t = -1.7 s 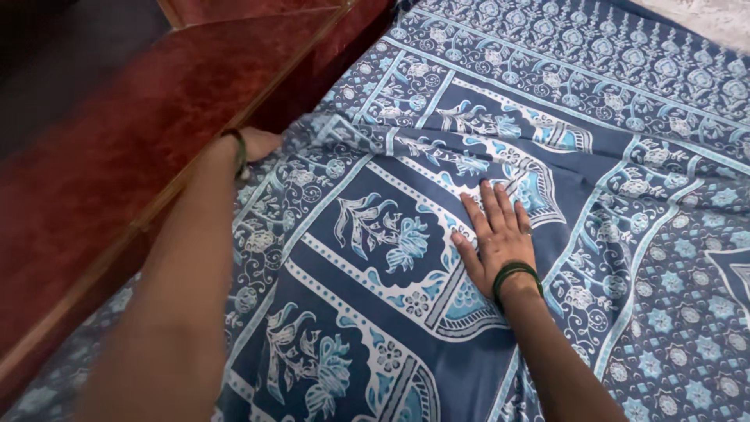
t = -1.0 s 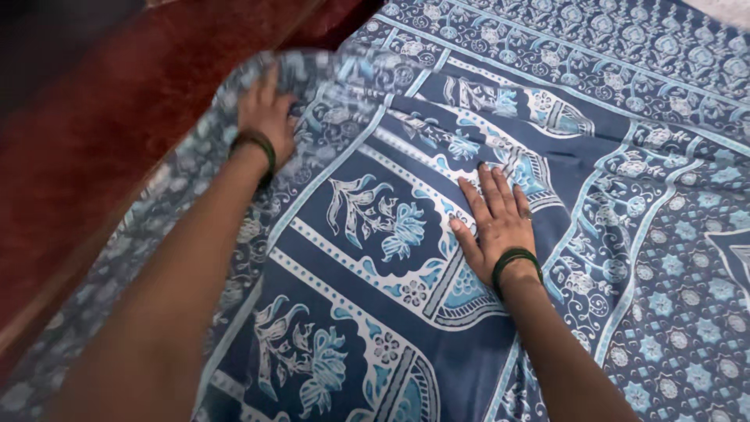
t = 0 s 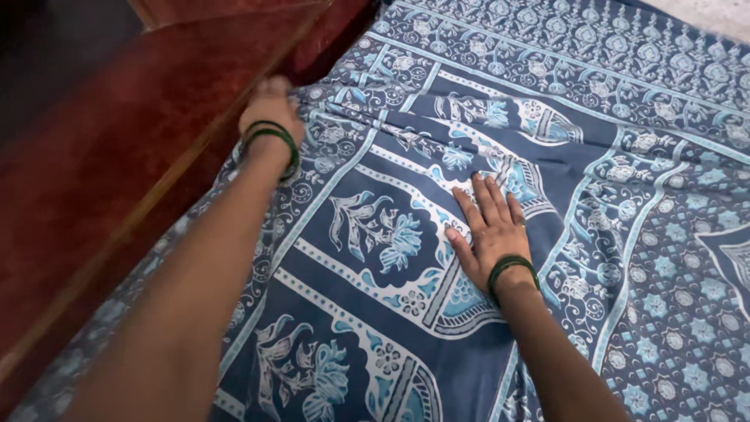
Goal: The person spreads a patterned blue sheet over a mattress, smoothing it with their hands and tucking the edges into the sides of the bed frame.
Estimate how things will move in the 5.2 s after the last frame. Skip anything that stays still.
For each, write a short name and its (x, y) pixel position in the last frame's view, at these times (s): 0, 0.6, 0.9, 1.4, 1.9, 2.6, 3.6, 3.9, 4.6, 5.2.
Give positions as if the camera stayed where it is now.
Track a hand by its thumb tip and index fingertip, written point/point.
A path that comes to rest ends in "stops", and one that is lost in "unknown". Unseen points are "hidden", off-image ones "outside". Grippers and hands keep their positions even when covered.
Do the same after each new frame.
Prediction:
blue patterned bedsheet: (451, 223) (474, 170) (468, 162) (457, 185) (463, 186) (454, 204) (453, 147) (456, 115) (528, 141) (535, 105)
left hand: (292, 111)/(286, 91) (324, 81)/(323, 67) (348, 21)/outside (406, 238)/(428, 193) (378, 234)/(384, 185) (366, 170)/(351, 125) (365, 174)/(348, 127) (366, 175)/(348, 135) (359, 174)/(346, 129) (357, 181)/(345, 129)
right hand: (450, 230)/(458, 187) (447, 227)/(458, 184) (448, 233)/(458, 188) (451, 231)/(461, 187) (449, 233)/(459, 189) (502, 260)/(495, 218) (395, 89)/(398, 57) (349, 114)/(342, 97) (573, 157)/(583, 123) (579, 106)/(596, 70)

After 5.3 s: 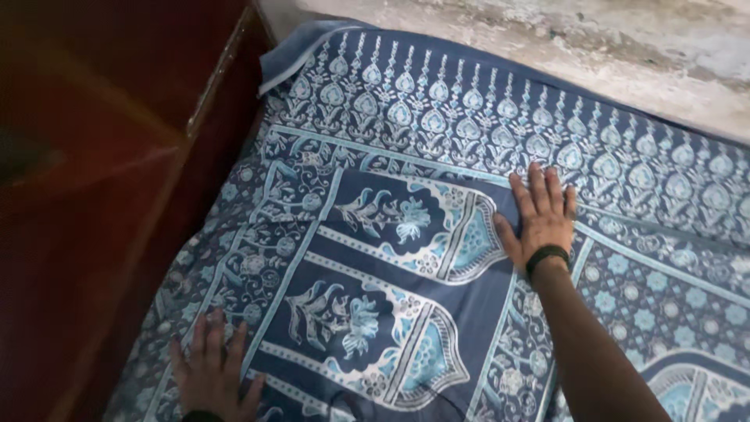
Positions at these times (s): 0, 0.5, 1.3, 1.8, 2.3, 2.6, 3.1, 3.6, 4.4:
blue patterned bedsheet: (439, 246) (424, 225) (413, 206) (440, 175) (454, 181) (440, 174) (398, 185) (383, 213) (392, 200)
left hand: (264, 370)/(240, 321) (324, 245)/(315, 196) (337, 211)/(334, 154) (335, 176)/(332, 115) (334, 176)/(330, 117) (333, 195)/(328, 146) (338, 181)/(330, 131) (361, 216)/(374, 167) (343, 140)/(321, 133)
right hand: (497, 219)/(515, 175) (502, 211)/(521, 164) (501, 208)/(520, 163) (495, 209)/(518, 164) (494, 211)/(517, 164) (465, 148)/(490, 124) (348, 107)/(350, 105) (356, 12)/(369, 6) (409, 87)/(410, 89)

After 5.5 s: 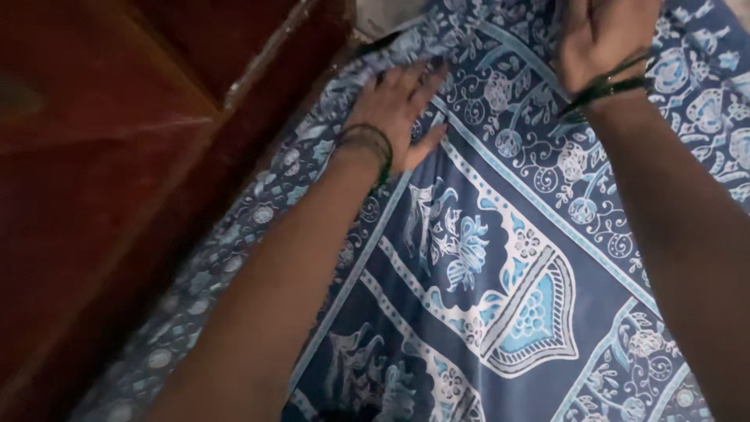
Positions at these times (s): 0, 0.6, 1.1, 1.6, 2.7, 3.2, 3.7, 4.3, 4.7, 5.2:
blue patterned bedsheet: (445, 240) (445, 240) (455, 231) (475, 279) (507, 279) (469, 251) (469, 227) (473, 257) (472, 237) (472, 230)
left hand: (434, 129)/(434, 70) (466, 40)/(440, 30) (449, 23)/(425, 13) (462, 143)/(465, 85) (470, 152)/(479, 94) (487, 82)/(462, 46) unknown
right hand: outside/(579, 4) (466, 113)/(487, 42) (450, 32)/(486, 16) (488, 314)/(505, 264) (732, 225)/outside outside outside (541, 200)/(578, 145) (550, 142)/(604, 88) (552, 95)/(600, 71)

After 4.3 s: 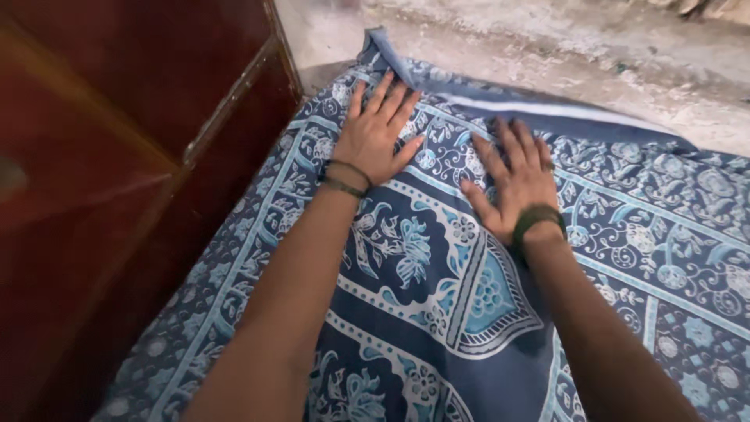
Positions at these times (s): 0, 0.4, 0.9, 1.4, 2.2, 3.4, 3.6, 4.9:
blue patterned bedsheet: (428, 258) (427, 248) (428, 245) (417, 239) (415, 245) (416, 252) (427, 253) (407, 235)
left hand: (422, 140)/(419, 92) (423, 124)/(406, 82) (437, 94)/(411, 78) (407, 78)/(394, 66) (400, 66)/(390, 70) (396, 74)/(383, 70) (395, 74)/(385, 77) (388, 75)/(374, 74)
right hand: (464, 188)/(475, 138) (458, 146)/(481, 99) (448, 114)/(480, 95) (438, 117)/(447, 87) (411, 103)/(444, 90) (496, 116)/(514, 116) (483, 134)/(511, 114) (437, 141)/(439, 95)

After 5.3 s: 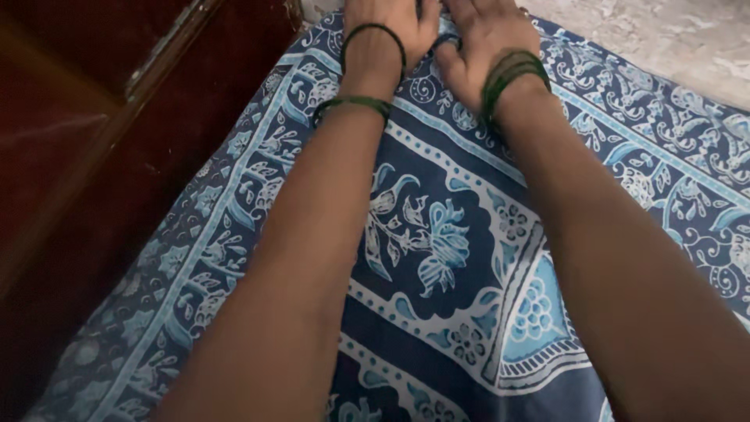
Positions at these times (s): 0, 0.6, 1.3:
blue patterned bedsheet: (422, 229) (424, 242) outside
right hand: (440, 48)/outside (432, 57)/outside outside/(457, 375)

